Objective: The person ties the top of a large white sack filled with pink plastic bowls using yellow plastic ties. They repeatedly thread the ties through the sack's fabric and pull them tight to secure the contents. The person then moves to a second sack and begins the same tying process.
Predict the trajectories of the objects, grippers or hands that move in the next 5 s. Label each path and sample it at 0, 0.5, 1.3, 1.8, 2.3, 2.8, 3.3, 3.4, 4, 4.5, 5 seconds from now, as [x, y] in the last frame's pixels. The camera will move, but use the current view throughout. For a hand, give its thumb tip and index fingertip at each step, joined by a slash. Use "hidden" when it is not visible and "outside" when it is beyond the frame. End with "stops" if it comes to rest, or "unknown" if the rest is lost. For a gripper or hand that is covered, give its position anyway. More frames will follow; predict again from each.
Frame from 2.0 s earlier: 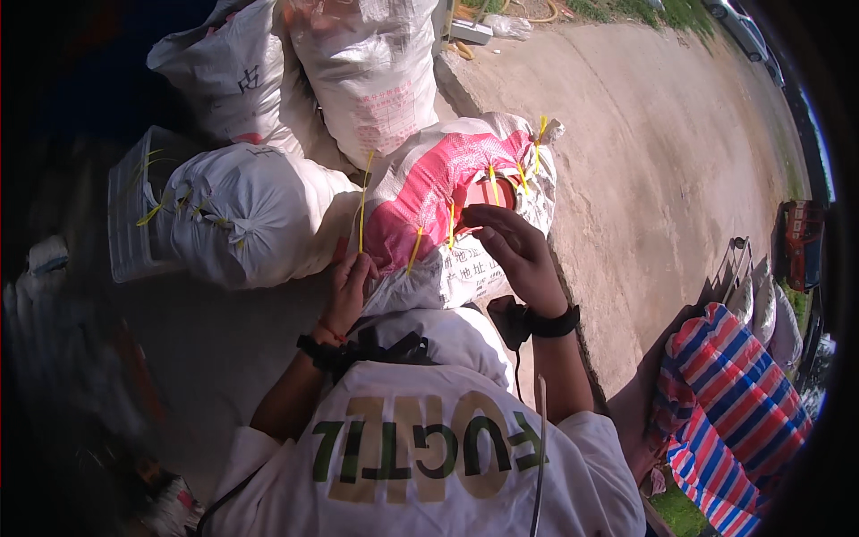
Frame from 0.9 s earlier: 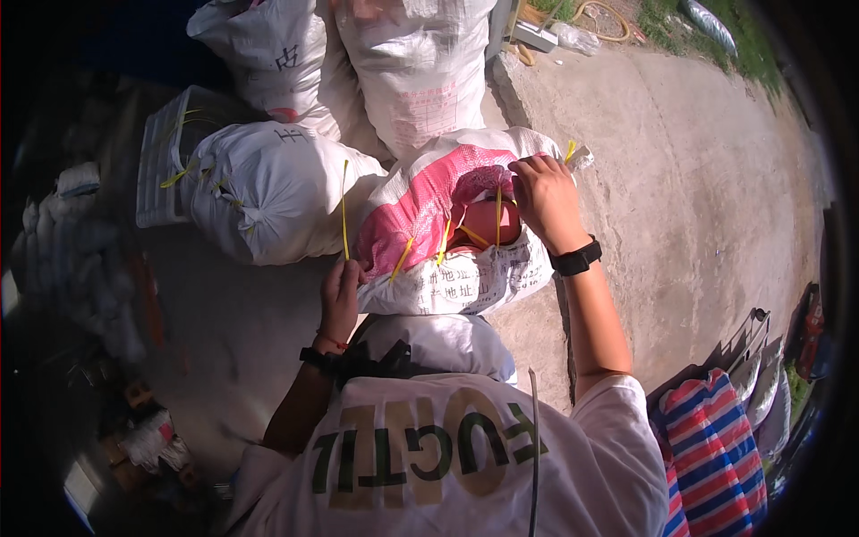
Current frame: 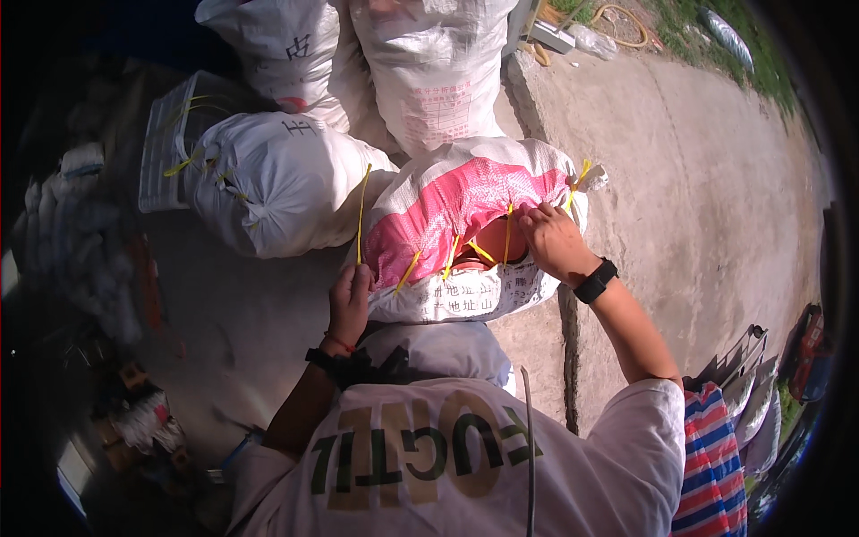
white woven sack with pink stripe: [470, 228] [471, 230] [469, 231] [477, 209] [479, 199] [481, 203] [476, 214] [476, 215] [475, 223] [471, 228] [483, 227]
yellow plastic tie laced through fabric: [360, 226] [356, 224] [378, 221] [463, 217] [465, 240] [461, 224] [470, 221] [477, 227] [470, 227] [425, 266] [442, 257]
left hand: [362, 266]/[370, 281] [362, 269]/[371, 282] [373, 248]/[377, 268] [448, 223]/[442, 218] [450, 243]/[436, 243] [452, 227]/[445, 229] [459, 226]/[456, 221] [464, 232]/[459, 226] [466, 235]/[459, 230] [428, 272]/[419, 264] [431, 260]/[432, 271]
right hand: [526, 228]/[526, 219] [451, 304]/[457, 301] [474, 239]/[472, 225] [480, 267]/[483, 265] [471, 251]/[485, 244] [464, 243]/[467, 239] [459, 262]/[458, 270] [455, 264]/[456, 273] [450, 273]/[454, 285] [447, 285]/[447, 270] [451, 290]/[451, 273]

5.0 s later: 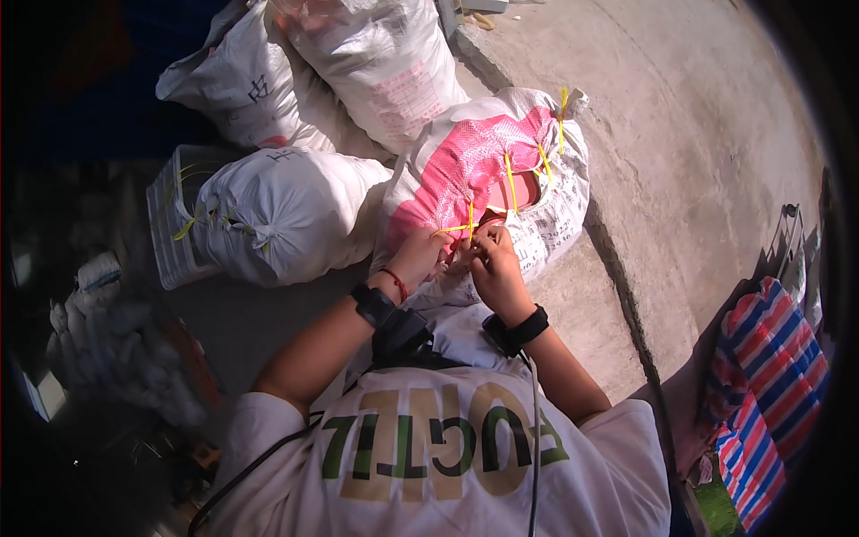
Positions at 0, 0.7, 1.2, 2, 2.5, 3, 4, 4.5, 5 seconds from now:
white woven sack with pink stripe: [486, 185] [482, 197] [471, 214] [472, 201] [460, 207] [481, 195] [474, 224] [489, 228] [488, 215]
yellow plastic tie laced through fabric: [456, 228] [433, 260] [368, 311] [450, 232] [469, 285] [482, 249] [404, 303] [355, 214] [362, 220]
left hand: [448, 236]/[453, 246] [433, 278]/[434, 276] [333, 303]/[343, 347] [394, 319]/[375, 268] [414, 308]/[415, 296] [431, 297]/[423, 290] [432, 293]/[429, 284] [441, 287]/[429, 280] [427, 319]/[415, 314]
right hand: [477, 258]/[470, 241] [434, 242]/[435, 262] [408, 331]/[385, 317] [458, 270]/[442, 279] [488, 280]/[473, 282] [476, 266]/[467, 279] [378, 332]/[377, 325] [354, 223]/[358, 220] [362, 308]/[352, 302]

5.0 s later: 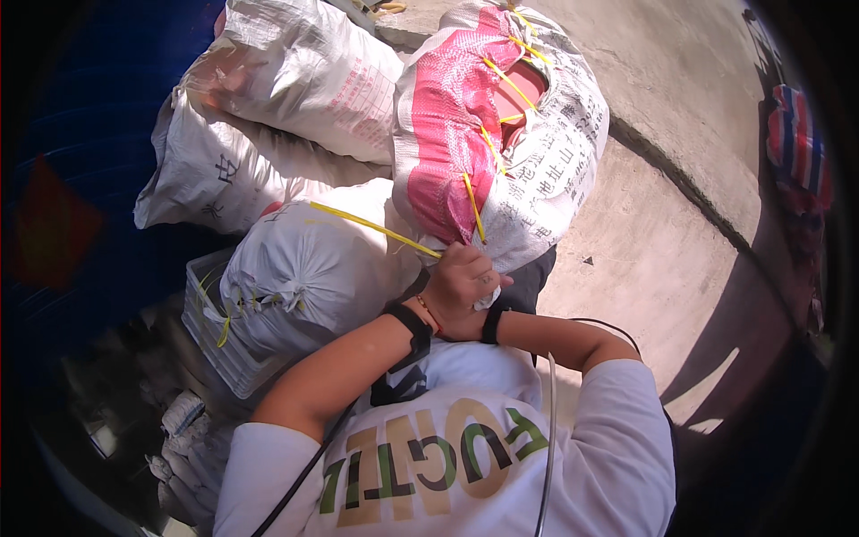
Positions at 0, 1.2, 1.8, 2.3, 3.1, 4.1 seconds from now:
white woven sack with pink stripe: [497, 134] [495, 130] [499, 150] [494, 146] [472, 136] [483, 131]
yellow plastic tie laced through fabric: [383, 231] [482, 210] [457, 311] [344, 285] [407, 201] [457, 280]
left hand: [502, 286]/[486, 286] [456, 233]/[451, 261] [504, 238]/[475, 238] [506, 247]/[489, 245] [499, 287]/[496, 287] [468, 199]/[464, 224]
right hand: [430, 318]/[416, 318] [491, 233]/[474, 240] [439, 356]/[430, 346] [374, 264]/[371, 260] [545, 238]/[545, 234] [474, 297]/[462, 289]

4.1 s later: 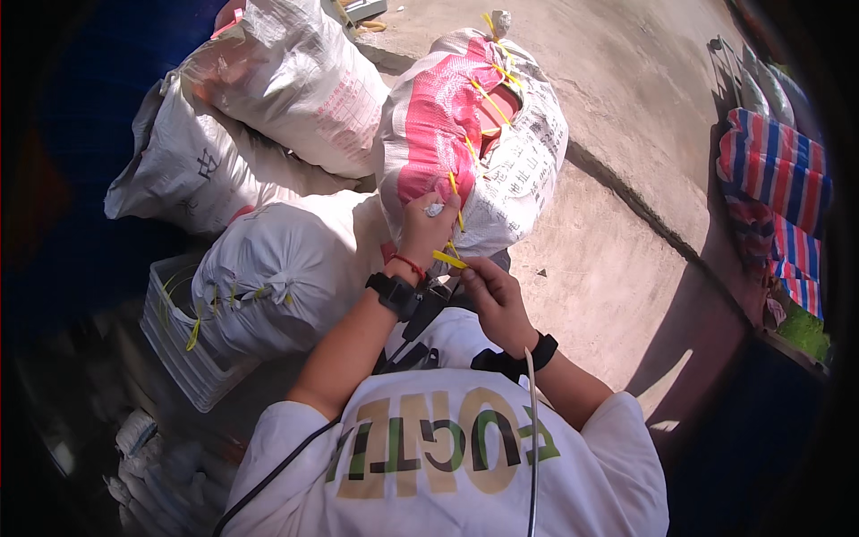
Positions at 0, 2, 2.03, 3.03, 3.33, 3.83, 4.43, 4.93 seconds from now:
yellow plastic tie laced through fabric: [450, 258] [453, 264] [452, 266] [451, 193] [453, 216] [482, 221] [461, 198] [460, 220]
left hand: [455, 196]/[449, 218] [455, 236]/[444, 240] [458, 239]/[444, 242] [456, 241]/[446, 228] [436, 268]/[444, 257] [447, 248]/[450, 231] [458, 253]/[461, 243] [457, 232]/[450, 227]
right hand: [464, 272]/[452, 267] [424, 314]/[420, 315] [417, 314]/[413, 314] [452, 160]/[458, 163] [458, 204]/[463, 202] [508, 208]/[506, 204] [467, 197]/[475, 198] [470, 236]/[459, 224]

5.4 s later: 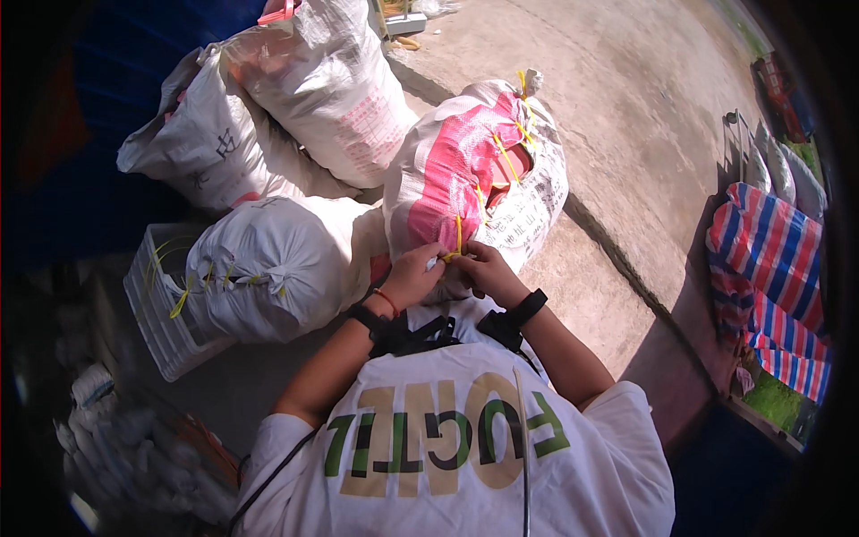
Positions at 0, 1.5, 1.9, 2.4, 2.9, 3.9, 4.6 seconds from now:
yellow plastic tie laced through fabric: [452, 255] [458, 288] [456, 280] [433, 233] [455, 233] [445, 233] [458, 242]
left hand: [444, 265]/[447, 253] [453, 229]/[443, 233] [455, 242]/[442, 239] [456, 258]/[447, 243] [459, 256]/[447, 245] [446, 251]/[439, 241] [452, 248]/[434, 236]
right hand: [454, 257]/[451, 259] [472, 282]/[462, 290] [466, 281]/[453, 282] [451, 248]/[453, 243] [461, 255]/[461, 248] [451, 254]/[454, 244] [462, 252]/[463, 248]

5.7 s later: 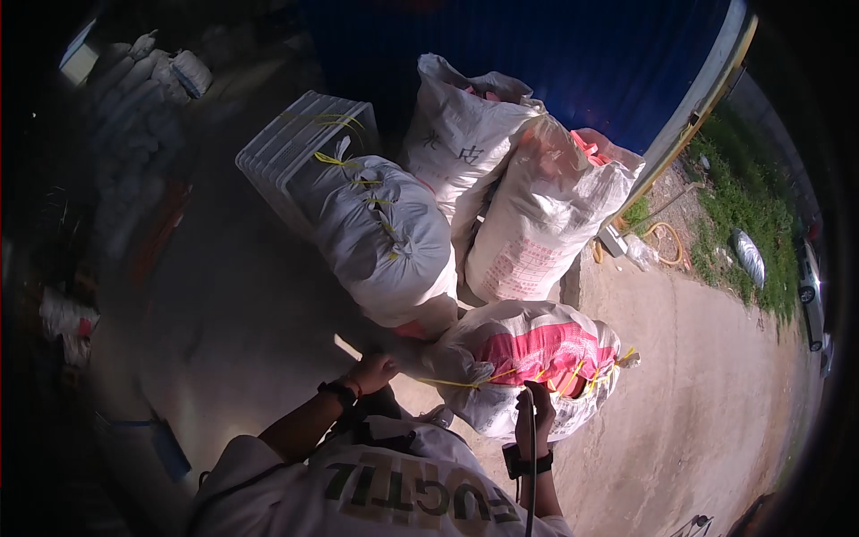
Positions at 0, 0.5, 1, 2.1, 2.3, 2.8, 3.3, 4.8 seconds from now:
white plastic crate stack: [302, 154] [302, 154] [302, 154] [313, 157] [313, 152] [282, 104] [280, 93] [299, 106]
loose yellow plastic tie: [333, 124] [333, 124] [333, 124] [333, 124] [333, 124] [333, 124] [333, 124] [317, 227]
left hand: [399, 370]/[393, 366] [308, 449]/[308, 459] [247, 322]/[246, 320] [211, 223]/[210, 230] [202, 181]/[204, 185] [201, 187]/[202, 193] [189, 230]/[187, 234] [244, 152]/[244, 156]
right hand: [526, 394]/[524, 387] [398, 306]/[399, 288] [307, 260]/[313, 251] [331, 196]/[349, 195] [308, 194]/[320, 201] [255, 149]/[262, 143] [264, 112]/[268, 106] [301, 191]/[298, 193]

